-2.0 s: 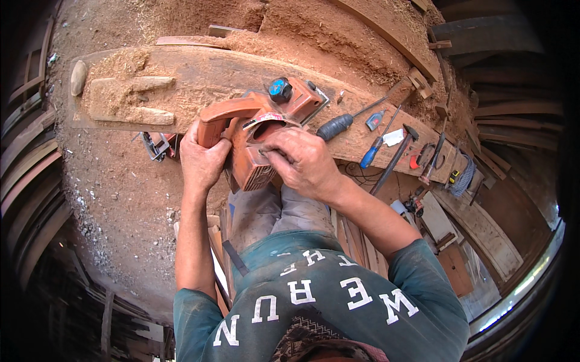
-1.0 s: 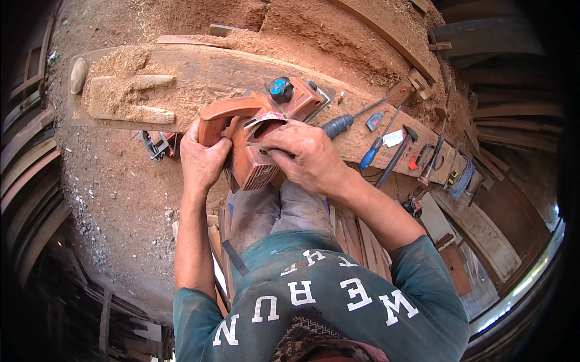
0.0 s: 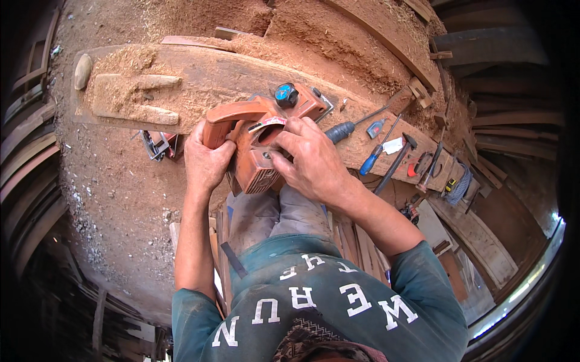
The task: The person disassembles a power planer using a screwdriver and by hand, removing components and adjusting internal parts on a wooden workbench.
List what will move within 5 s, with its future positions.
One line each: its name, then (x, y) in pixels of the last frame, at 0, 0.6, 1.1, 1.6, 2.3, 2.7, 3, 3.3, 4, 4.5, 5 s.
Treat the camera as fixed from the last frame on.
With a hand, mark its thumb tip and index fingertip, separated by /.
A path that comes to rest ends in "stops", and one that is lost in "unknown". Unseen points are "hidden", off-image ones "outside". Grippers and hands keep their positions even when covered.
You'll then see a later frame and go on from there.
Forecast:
orange power planer: (263, 129) (263, 130) (264, 131) (265, 131) (268, 132) (268, 132) (269, 131) (265, 131) (249, 121) (251, 112) (249, 110)
left hand: (230, 140)/(225, 127) (231, 141)/(225, 125) (231, 140)/(225, 127) (233, 140)/(226, 124) (233, 141)/(230, 122) (234, 141)/(229, 122) (236, 139)/(229, 125) (232, 137)/(225, 125) (226, 126)/(213, 112) (226, 173)/(240, 138) (227, 168)/(238, 132)
right hand: (277, 154)/(276, 143) (273, 156)/(270, 142) (276, 158)/(276, 148) (278, 154)/(285, 153) (277, 157)/(279, 149) (280, 159)/(273, 145) (280, 165)/(274, 148) (270, 184)/(272, 151) (250, 178)/(259, 145) (234, 153)/(235, 130) (231, 151)/(238, 127)

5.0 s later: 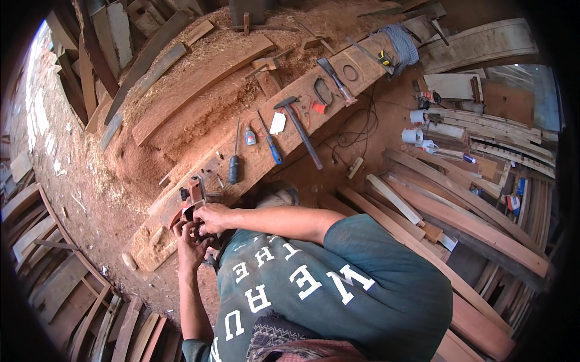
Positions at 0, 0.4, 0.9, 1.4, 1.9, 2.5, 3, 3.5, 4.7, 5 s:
screwdriver with thick dark handle: (235, 157) (235, 157) (235, 157) (235, 157) (235, 157) (235, 157) (235, 157) (235, 157) (195, 174) (191, 177)
right hand: (203, 233)/(198, 221) (250, 145)/(249, 138) (302, 106)/(305, 104) (252, 135)/(250, 131) (203, 217)/(202, 215) (204, 215)/(203, 214) (206, 219)/(202, 219) (208, 213)/(203, 208) (196, 166)/(188, 137) (191, 170)/(185, 143)

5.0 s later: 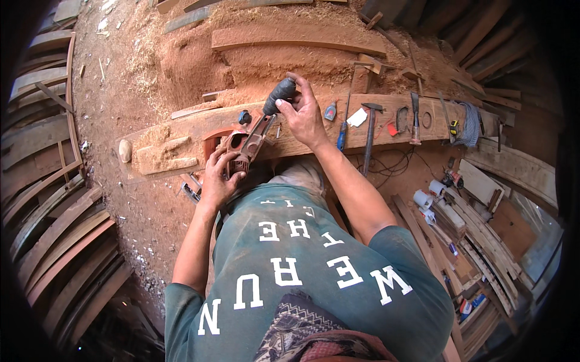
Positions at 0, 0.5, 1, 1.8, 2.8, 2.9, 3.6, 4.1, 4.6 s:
screwdriver with thick dark handle: (270, 109) (263, 105) (251, 101) stops
right hand: (277, 103)/(288, 76) (265, 98)/(277, 73) (253, 88)/(255, 67) (245, 81)/(249, 67) (244, 77)/(247, 68) (246, 78)/(251, 67) (242, 76)/(245, 68) (251, 75)/(249, 67) (252, 74)/(251, 65)

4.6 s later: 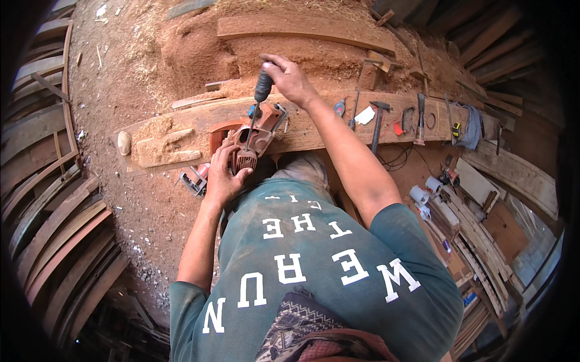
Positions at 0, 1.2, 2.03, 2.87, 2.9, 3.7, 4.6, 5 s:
orange power planer: (249, 138) (248, 137) (246, 138) (228, 152) (228, 151) (241, 160) stops
screwdriver with thick dark handle: (260, 97) (262, 99) (341, 80) (320, 120) stops
small carbon brush with spring: hidden hidden hidden hidden hidden hidden (245, 158) (230, 153)
left hand: (249, 171)/(237, 148) (248, 171)/(236, 148) (234, 162)/(221, 147) (217, 163)/(215, 161) (216, 164)/(215, 163) (215, 156)/(221, 152) (229, 156)/(230, 144) (225, 163)/(226, 147)
right hand: (263, 68)/(261, 58) (258, 73)/(259, 59) (358, 88)/(357, 79) (342, 132)/(351, 127) (351, 132)/(358, 129) (372, 124)/(374, 121) (253, 154)/(250, 146) (237, 154)/(233, 149)

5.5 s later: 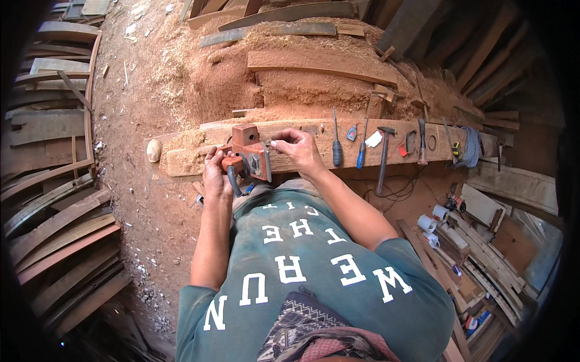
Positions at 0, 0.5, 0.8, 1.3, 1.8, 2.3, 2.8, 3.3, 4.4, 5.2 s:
orange power planer: (246, 156) (243, 173) stops
small carbon brush with spring: (268, 145) (250, 146) (247, 146) (249, 144) (252, 145) stops
left hand: (220, 152)/(215, 147) (237, 151)/(222, 132) (244, 149)/(242, 143) (245, 147)/(247, 147) (247, 148)/(249, 146) (253, 149)/(252, 145) (251, 148)/(247, 141) (252, 149)/(247, 141) (254, 149)/(242, 140) (252, 148)/(236, 144)
right hand: (272, 144)/(271, 139) (255, 147)/(252, 142) (252, 146)/(250, 142) (256, 146)/(251, 142) (257, 149)/(253, 148) (258, 151)/(255, 148) (260, 147)/(256, 144) (258, 149)/(256, 139) (260, 151)/(259, 147) (258, 149)/(258, 145)

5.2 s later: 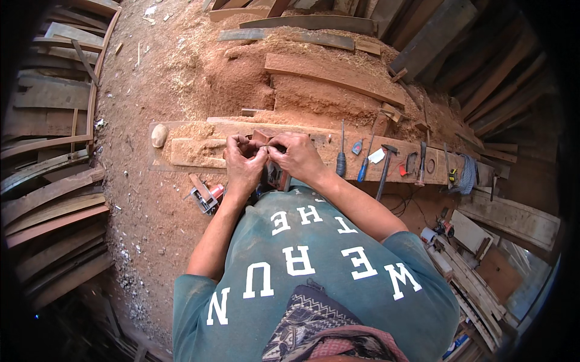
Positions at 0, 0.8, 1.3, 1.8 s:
right hand: (270, 150)/(271, 146) (268, 149)/(271, 142) (268, 149)/(265, 131) (266, 153)/(266, 145)

